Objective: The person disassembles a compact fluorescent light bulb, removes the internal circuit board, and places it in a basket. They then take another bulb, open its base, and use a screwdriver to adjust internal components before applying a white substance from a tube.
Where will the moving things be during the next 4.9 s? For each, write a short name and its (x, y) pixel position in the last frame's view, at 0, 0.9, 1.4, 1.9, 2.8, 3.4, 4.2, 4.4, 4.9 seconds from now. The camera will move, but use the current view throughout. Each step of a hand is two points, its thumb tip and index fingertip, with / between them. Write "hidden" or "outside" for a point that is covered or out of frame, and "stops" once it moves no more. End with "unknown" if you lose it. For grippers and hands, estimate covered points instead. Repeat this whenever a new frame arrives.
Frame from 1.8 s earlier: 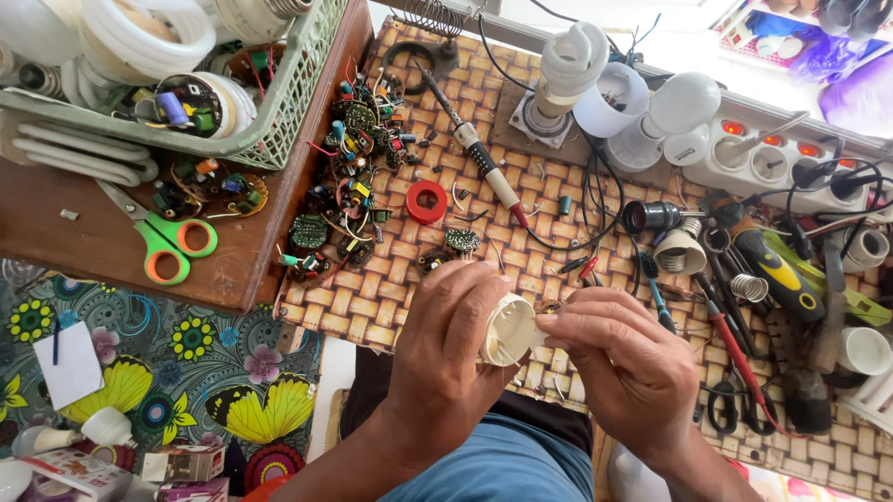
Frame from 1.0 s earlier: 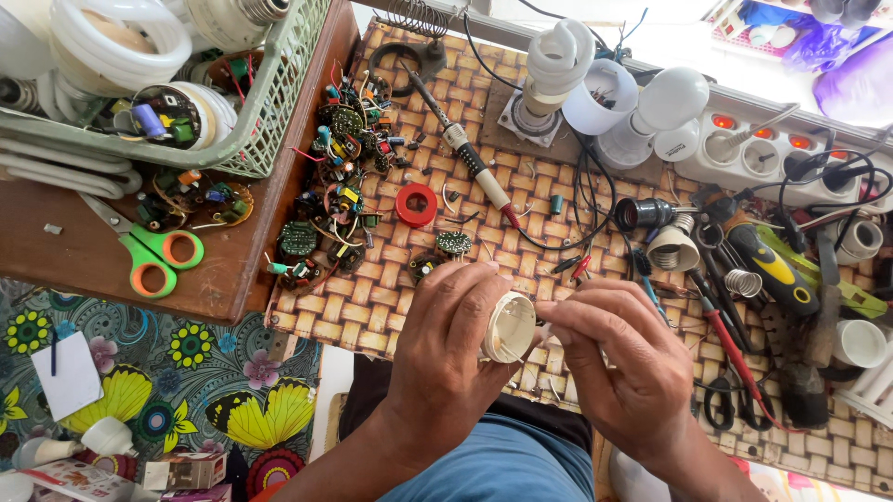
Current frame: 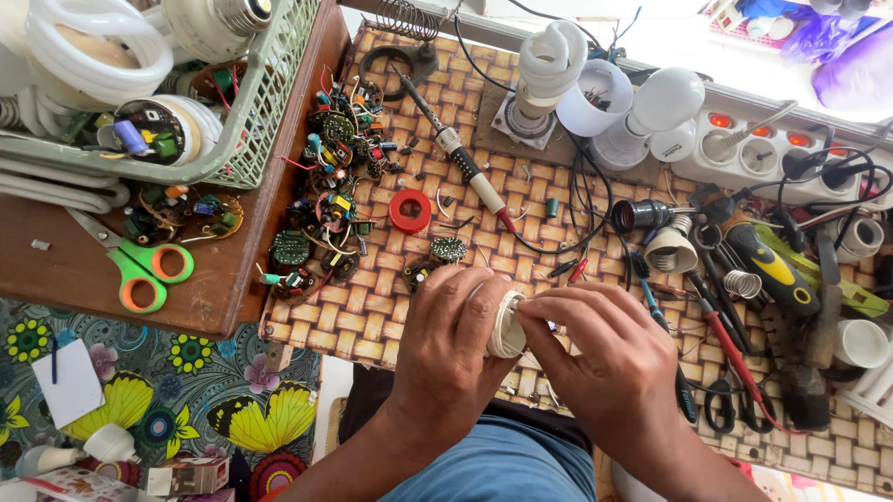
white spiral fluorescent bulb with open base: (504, 323) (510, 348) (586, 343) (629, 343) (481, 334) (484, 339) stops
wooden-handled knife: (829, 300) (829, 300) (829, 300) (838, 301) (698, 310) (684, 362) (618, 406) (606, 407) (628, 415)
left hand: (532, 349)/(504, 280) (535, 354)/(508, 305) (623, 363)/(593, 310) (670, 373)/(649, 318) (519, 343)/(485, 301) (516, 339)/(486, 304) (509, 339)/(486, 311) stops
right hand: (522, 313)/(528, 310) (530, 323)/(519, 307) (625, 338)/(630, 314) (815, 341)/(853, 325) (673, 298)/(696, 294) (599, 342)/(604, 336) (529, 352)/(534, 343) (518, 347)/(523, 343) (535, 354)/(537, 350)

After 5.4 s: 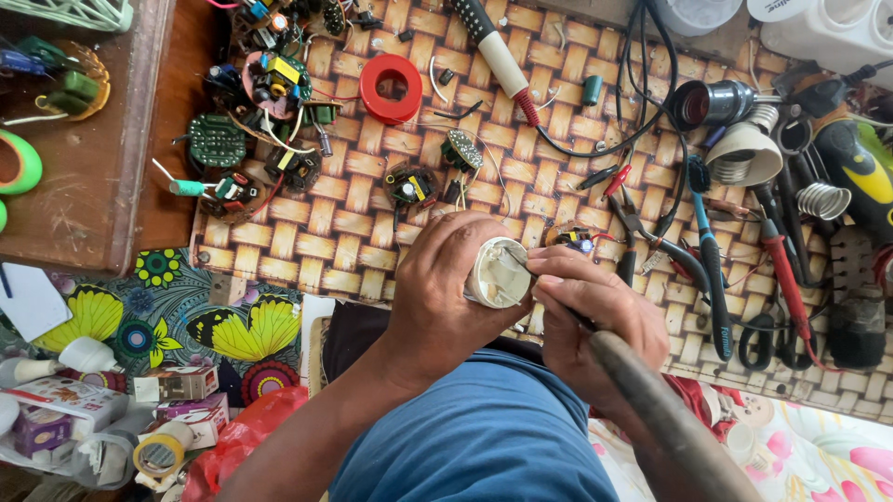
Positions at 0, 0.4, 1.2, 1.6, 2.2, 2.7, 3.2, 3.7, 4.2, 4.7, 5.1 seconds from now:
wooden-handled knife: (639, 388) (668, 384) (690, 363) (662, 372) (700, 339) (705, 341) (653, 366) (704, 335) (698, 324) (724, 307) (696, 318)
right hand: (543, 291)/(551, 286) (562, 295)/(559, 289) (566, 281)/(563, 273) (552, 281)/(553, 278) (560, 277)/(561, 268) (559, 279)/(559, 272) (538, 287)/(538, 288) (554, 282)/(558, 279) (555, 274)/(555, 267) (577, 272)/(568, 267) (554, 274)/(553, 265)

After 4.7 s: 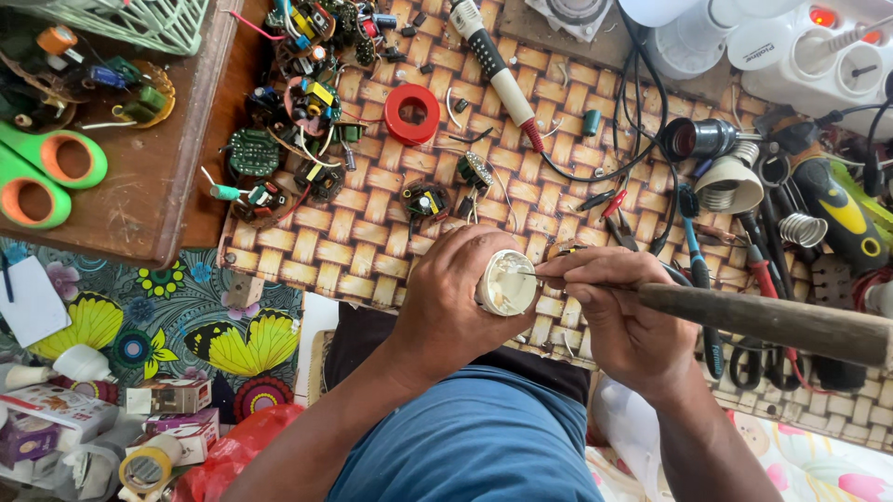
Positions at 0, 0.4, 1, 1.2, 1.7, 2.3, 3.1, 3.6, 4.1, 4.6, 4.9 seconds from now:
wooden-handled knife: (705, 307) (681, 318) (677, 325) (673, 317) (673, 326) (671, 331) (671, 343) (639, 345) (661, 344) (667, 332) (655, 321)
left hand: (538, 290)/(516, 244) (537, 291)/(516, 246) (502, 312)/(528, 252) (498, 293)/(530, 249) (500, 276)/(526, 254) (500, 274)/(525, 252) (497, 273)/(524, 253) (501, 283)/(524, 259) stops
right hand: (576, 282)/(568, 277) (555, 283)/(554, 276) (551, 283)/(552, 274) (549, 276)/(546, 270) (549, 275)/(551, 270) (542, 281)/(546, 272) (548, 284)/(553, 279) (530, 289)/(535, 283) (544, 284)/(546, 279) stops

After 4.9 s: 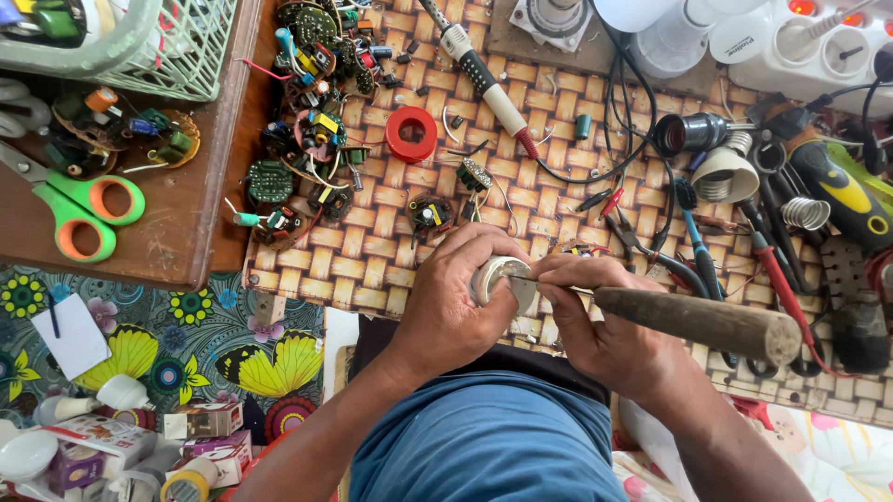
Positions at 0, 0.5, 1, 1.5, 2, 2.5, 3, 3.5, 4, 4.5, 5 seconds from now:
white spiral fluorescent bulb with open base: (501, 283) (498, 285) (502, 290) (503, 291) (514, 297) (540, 329) (543, 349) (543, 348) (537, 340) (504, 323) (504, 330)
wooden-handled knife: (656, 311) (612, 325) (657, 299) (628, 314) (753, 264) (679, 343) (647, 309) (645, 293) (611, 264) stops
left hand: (505, 286)/(528, 264) (507, 285)/(528, 264) (536, 361)/(531, 258) (536, 316)/(531, 258) (549, 313)/(533, 258) (584, 344)/(558, 287) (556, 385)/(562, 290) (530, 316)/(588, 308) (533, 311)/(580, 297) (534, 337)/(529, 272) (571, 360)/(515, 272)
right hand: (545, 282)/(546, 276) (534, 287)/(536, 282) (548, 281)/(547, 272) (543, 287)/(543, 279) (630, 250)/(627, 245) (642, 275)/(629, 245) (644, 246)/(620, 229) (649, 254)/(609, 226) (629, 238)/(604, 215) (652, 250)/(610, 219) (640, 245)/(615, 225)

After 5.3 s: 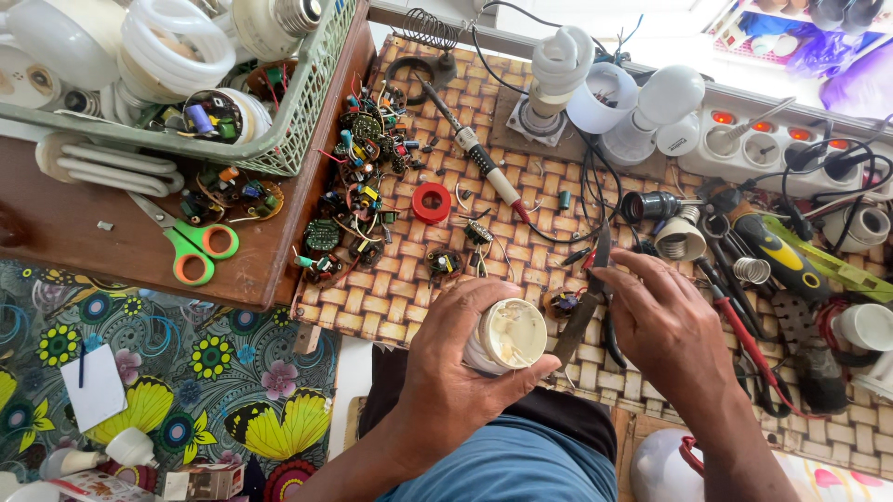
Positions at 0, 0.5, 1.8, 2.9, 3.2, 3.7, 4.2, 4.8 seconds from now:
white spiral fluorescent bulb with open base: (505, 336) (481, 323) (296, 76) (299, 74) (317, 125) (430, 265) (513, 334) (523, 338)
wooden-handled knife: (586, 300) (579, 306) (566, 308) stops
left hand: (555, 362)/(513, 294) (532, 344)/(487, 278) (349, 85)/(276, 8) (353, 88)/(275, 7) (375, 140)/(299, 65) (474, 288)/(426, 222) (552, 364)/(518, 293) (557, 368)/(529, 299)
right hand: (618, 285)/(597, 270) (600, 278)/(587, 267) outside (368, 14)/outside (388, 55)/(372, 46) (499, 213)/(492, 212) (575, 314)/(562, 295) (569, 334)/(568, 331)

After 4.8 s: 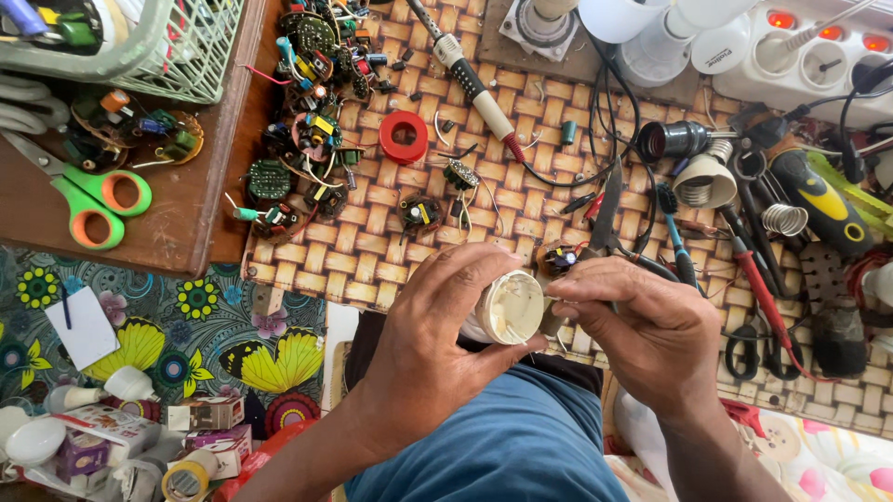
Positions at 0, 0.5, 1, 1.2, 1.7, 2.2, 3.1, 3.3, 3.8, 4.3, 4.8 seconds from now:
white spiral fluorescent bulb with open base: (504, 308) (502, 301) (503, 294) (501, 290) (502, 285) (498, 286) (502, 279) (500, 278) (488, 273) stops
wooden-handled knife: (597, 244) (597, 244) (597, 244) (597, 244) (597, 244) (597, 244) (597, 244) (597, 244) (586, 269) (605, 256) (697, 236)
left hand: (544, 343)/(514, 262) (547, 332)/(511, 256) (545, 326)/(517, 250) (543, 321)/(514, 247) (540, 322)/(519, 248) (500, 289)/(523, 252) (517, 286)/(522, 251) (517, 280)/(519, 249) (503, 268)/(502, 246) (493, 265)/(494, 242) (492, 269)/(496, 245)
right hand: (560, 302)/(560, 297) (550, 294)/(552, 298) (554, 290)/(538, 284) (538, 290)/(532, 282) (533, 273)/(529, 273) (524, 279)/(535, 270) (530, 275)/(535, 258) (527, 274)/(531, 255) (605, 271)/(568, 245) (638, 255)/(628, 230) (617, 254)/(615, 246)

